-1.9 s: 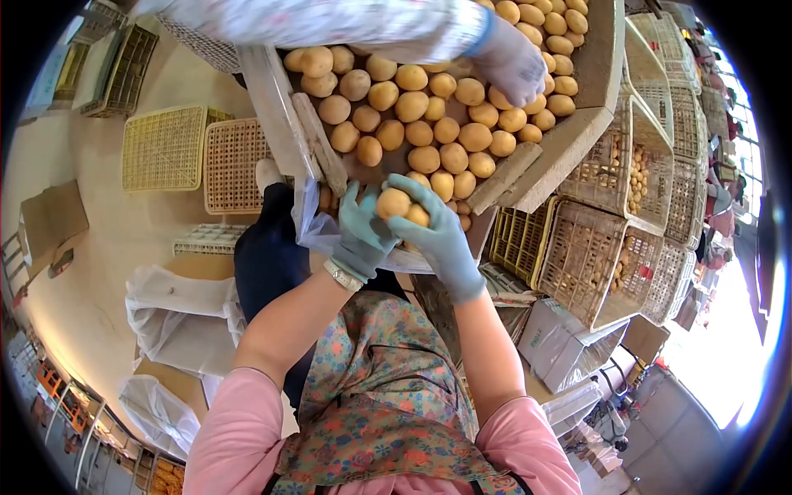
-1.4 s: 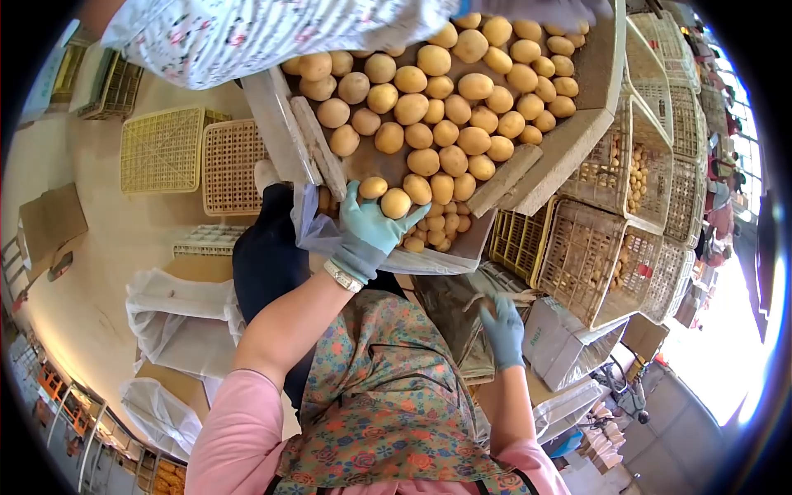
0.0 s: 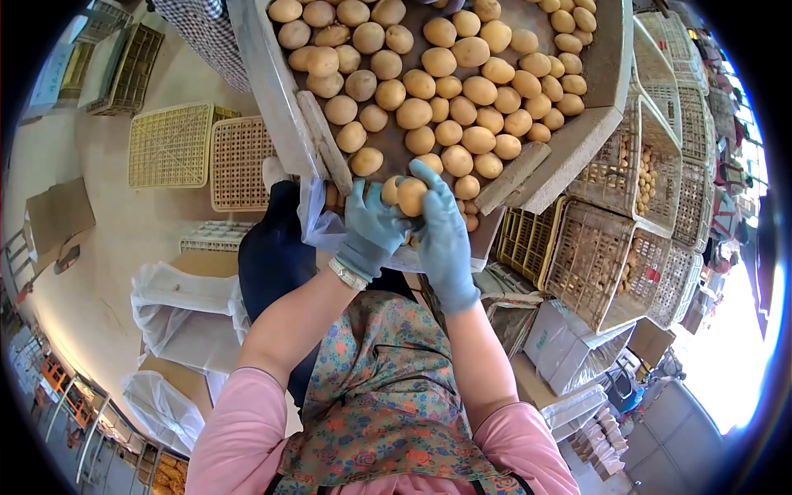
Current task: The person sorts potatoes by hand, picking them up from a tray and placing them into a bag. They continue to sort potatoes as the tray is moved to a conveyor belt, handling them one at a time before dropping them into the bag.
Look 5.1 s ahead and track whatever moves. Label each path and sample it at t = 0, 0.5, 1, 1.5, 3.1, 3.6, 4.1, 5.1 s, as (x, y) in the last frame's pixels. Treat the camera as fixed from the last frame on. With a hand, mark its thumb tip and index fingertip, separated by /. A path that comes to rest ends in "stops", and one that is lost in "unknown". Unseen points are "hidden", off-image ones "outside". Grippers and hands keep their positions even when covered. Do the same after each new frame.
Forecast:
round yellow potato: (412, 196) (412, 212) hidden hidden hidden hidden hidden hidden
left hand: (406, 203)/(404, 185) (375, 182)/(399, 175) (367, 173)/(407, 165) (385, 181)/(405, 165) (416, 212)/(417, 203) (403, 211)/(397, 184) (354, 178)/(395, 162) (360, 176)/(398, 161)
right hand: (419, 197)/(410, 170) (394, 226)/(413, 183) (437, 134)/(450, 123) (440, 204)/(438, 196) (457, 255)/(457, 234) (422, 203)/(426, 169) (415, 194)/(417, 155) (609, 192)/(602, 164)

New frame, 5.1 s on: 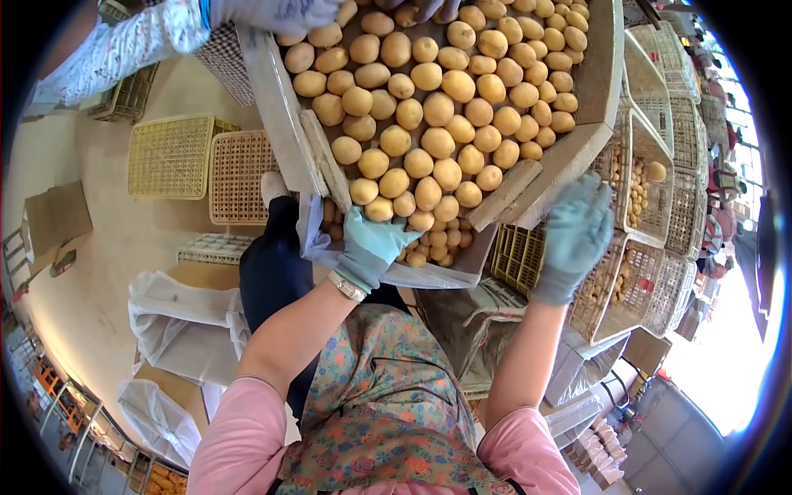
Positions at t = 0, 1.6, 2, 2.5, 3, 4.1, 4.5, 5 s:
oval yellow potato: hidden hidden hidden hidden hidden (425, 102) (425, 102) (432, 215)
right hand: (597, 207)/(591, 180) (393, 209)/(386, 169) (459, 157)/(495, 138) (374, 200)/(374, 159) (463, 211)/(472, 182) (594, 248)/(594, 221) (396, 137)/(408, 110) (442, 214)/(437, 201)

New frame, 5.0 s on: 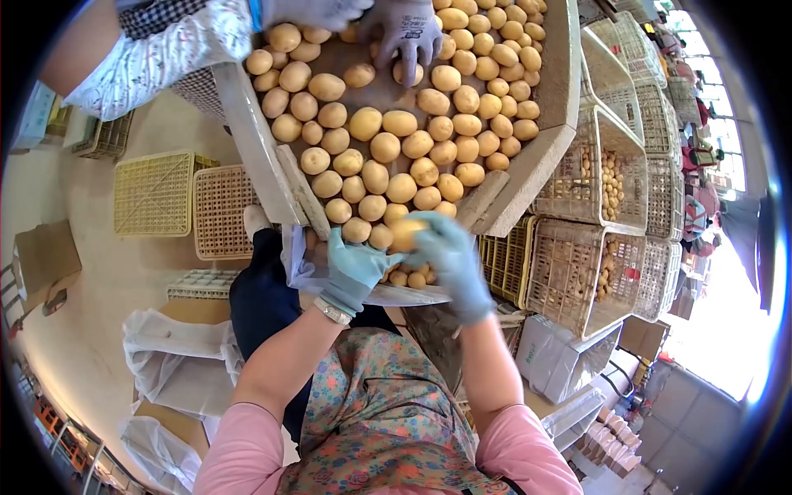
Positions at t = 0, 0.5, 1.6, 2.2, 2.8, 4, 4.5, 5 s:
oval yellow potato: (406, 234) (615, 241) hidden hidden hidden hidden hidden hidden
left hand: (340, 220)/(377, 209) (338, 223)/(370, 206) (348, 233)/(370, 211) (382, 247)/(383, 223) (347, 229)/(375, 212) (335, 225)/(377, 211) (347, 224)/(374, 208) (341, 237)/(354, 216)
right hand: (415, 232)/(410, 221) (600, 243)/(585, 224) (360, 229)/(344, 197) (306, 172)/(300, 151) (438, 307)/(440, 284) (381, 254)/(393, 218) (465, 330)/(465, 313) (333, 227)/(325, 191)

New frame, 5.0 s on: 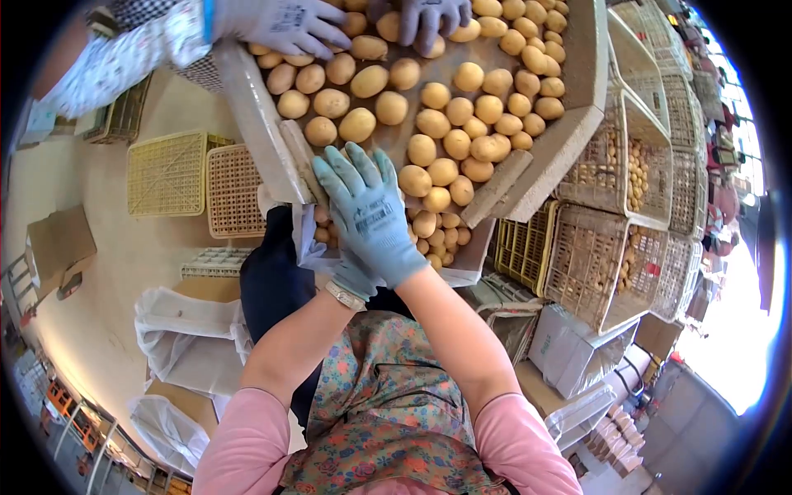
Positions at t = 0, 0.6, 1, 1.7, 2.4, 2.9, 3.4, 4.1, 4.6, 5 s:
round tan potato: hidden hidden hidden hidden hidden hidden (391, 215) (414, 250) (428, 244) (439, 239)
oval tan potato: hidden hidden hidden hidden hidden hidden hidden (421, 167) (428, 186) (433, 200)
left hand: (354, 215)/(367, 194) (343, 205)/(378, 191) (348, 197)/(394, 181) (352, 194)/(398, 181) (380, 220)/(388, 200) (350, 198)/(382, 181) (347, 198)/(388, 181) (348, 201)/(387, 189) (345, 205)/(387, 189) (348, 199)/(394, 187)
right hand: (341, 206)/(332, 167) (320, 157)/(349, 118) (465, 261)/(460, 231) (442, 184)/(456, 151) (459, 211)/(458, 184) (459, 199)/(464, 179) (397, 262)/(387, 234) (410, 245)/(407, 226) (411, 187)/(428, 148) (441, 217)/(434, 182)

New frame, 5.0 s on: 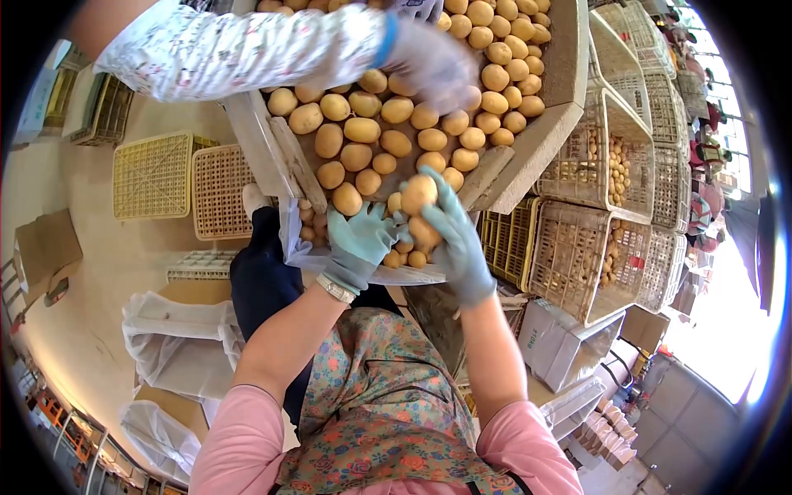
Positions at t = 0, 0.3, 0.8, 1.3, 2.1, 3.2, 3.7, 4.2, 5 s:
round tan potato: (424, 231) (412, 276) hidden hidden hidden hidden hidden hidden hidden
oval tan potato: (418, 193) (421, 244) hidden hidden hidden hidden hidden hidden hidden
left hand: (335, 195)/(379, 183) (342, 192)/(387, 177) (340, 189)/(384, 177) (329, 202)/(368, 180) (374, 218)/(366, 196) (357, 204)/(379, 185) (339, 206)/(363, 195) (349, 214)/(372, 192) (378, 205)/(380, 184)
right hand: (426, 209)/(418, 177) (461, 253)/(419, 229) (601, 347)/(595, 334) (341, 209)/(337, 173) (361, 224)/(350, 195) (395, 245)/(395, 217) (413, 196)/(433, 161) (421, 232)/(412, 194) (420, 325)/(421, 312)

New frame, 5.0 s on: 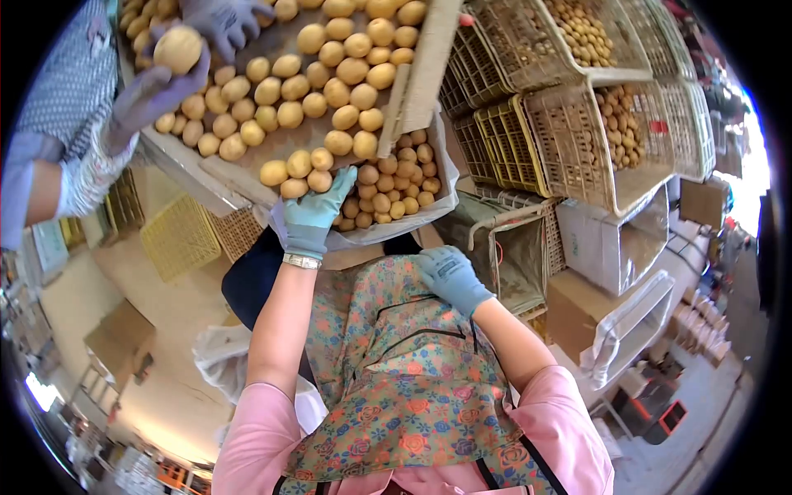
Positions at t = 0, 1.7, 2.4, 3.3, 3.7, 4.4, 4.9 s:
empty box with white plastic liner: (235, 365) (235, 365) (235, 365) (235, 365) (235, 365) (258, 345) (324, 247)
oblong yellow potato: hidden (414, 195) (499, 387) hidden hidden hidden hidden
left hand: (317, 178)/(322, 158) (318, 156)/(329, 134) (299, 150)/(332, 145) (268, 165)/(298, 123) (296, 198)/(319, 170) (312, 335)/(308, 335) (413, 197)/(404, 187)
right hand: (420, 268)/(417, 255) (407, 198)/(424, 174) (475, 398)/(550, 335) (333, 69)/(295, 37) (324, 185)/(295, 193) (329, 180)/(301, 192) (333, 176)/(303, 189)

